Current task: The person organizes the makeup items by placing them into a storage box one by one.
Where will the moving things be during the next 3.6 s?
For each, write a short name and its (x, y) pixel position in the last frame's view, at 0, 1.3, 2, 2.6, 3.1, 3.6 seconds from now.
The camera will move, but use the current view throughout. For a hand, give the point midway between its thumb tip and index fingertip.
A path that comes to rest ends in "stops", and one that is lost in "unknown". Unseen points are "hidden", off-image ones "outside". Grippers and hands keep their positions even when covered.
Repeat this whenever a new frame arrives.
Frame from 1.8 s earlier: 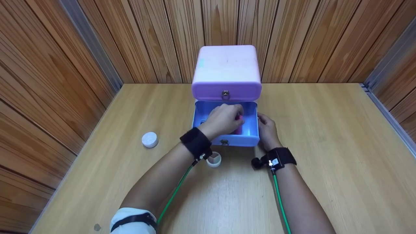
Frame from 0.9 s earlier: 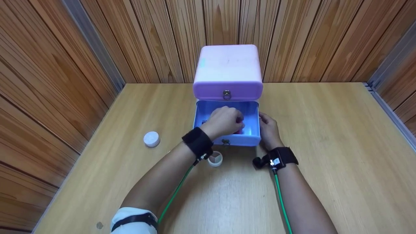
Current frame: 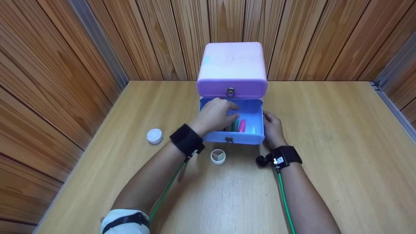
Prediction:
red lip pencil with silver cap: (184, 168) (187, 158) (190, 156) (189, 145) (185, 123) (221, 119)
left hand: (242, 114) (192, 149) (195, 161) (196, 149) (190, 131) (227, 127)

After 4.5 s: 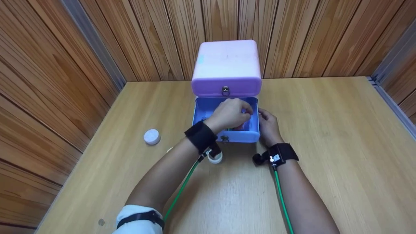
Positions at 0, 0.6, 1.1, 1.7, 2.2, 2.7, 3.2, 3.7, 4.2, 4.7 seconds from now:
blue plastic drawer: (226, 121) (226, 121) (226, 121) (226, 121) (226, 121) (226, 121) (226, 120) (226, 120) (226, 117) (227, 112)
left hand: (254, 116) (254, 120) (249, 125) (251, 116) (193, 119) (190, 139) (196, 142) (197, 143) (195, 137) (199, 126)
right hand: (259, 110) (259, 111) (259, 111) (259, 111) (259, 111) (260, 110) (264, 139) (262, 145) (260, 137) (260, 126)

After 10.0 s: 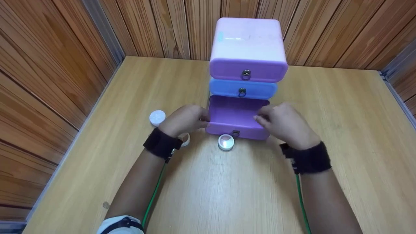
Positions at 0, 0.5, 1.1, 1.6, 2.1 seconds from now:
small round three-shade concealer pot: (226, 142) (226, 142) (225, 145) (221, 135) (222, 109)
right hand: (258, 121) (224, 144) (228, 149) (221, 136) (222, 109)

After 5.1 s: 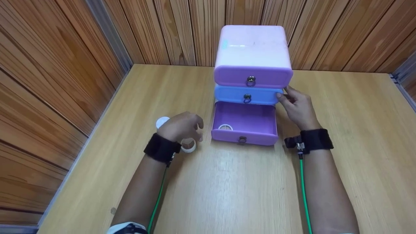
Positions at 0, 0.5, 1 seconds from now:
small round three-shade concealer pot: (188, 145) (189, 147) (207, 118)
left hand: (205, 136) (195, 148) (213, 121)

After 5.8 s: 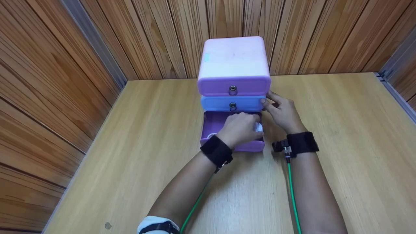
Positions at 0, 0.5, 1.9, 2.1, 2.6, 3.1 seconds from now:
small white round jar: (257, 127) (256, 133) (252, 138) stops
left hand: (262, 131) (263, 136) (253, 135) (253, 135) (235, 125) (200, 127)

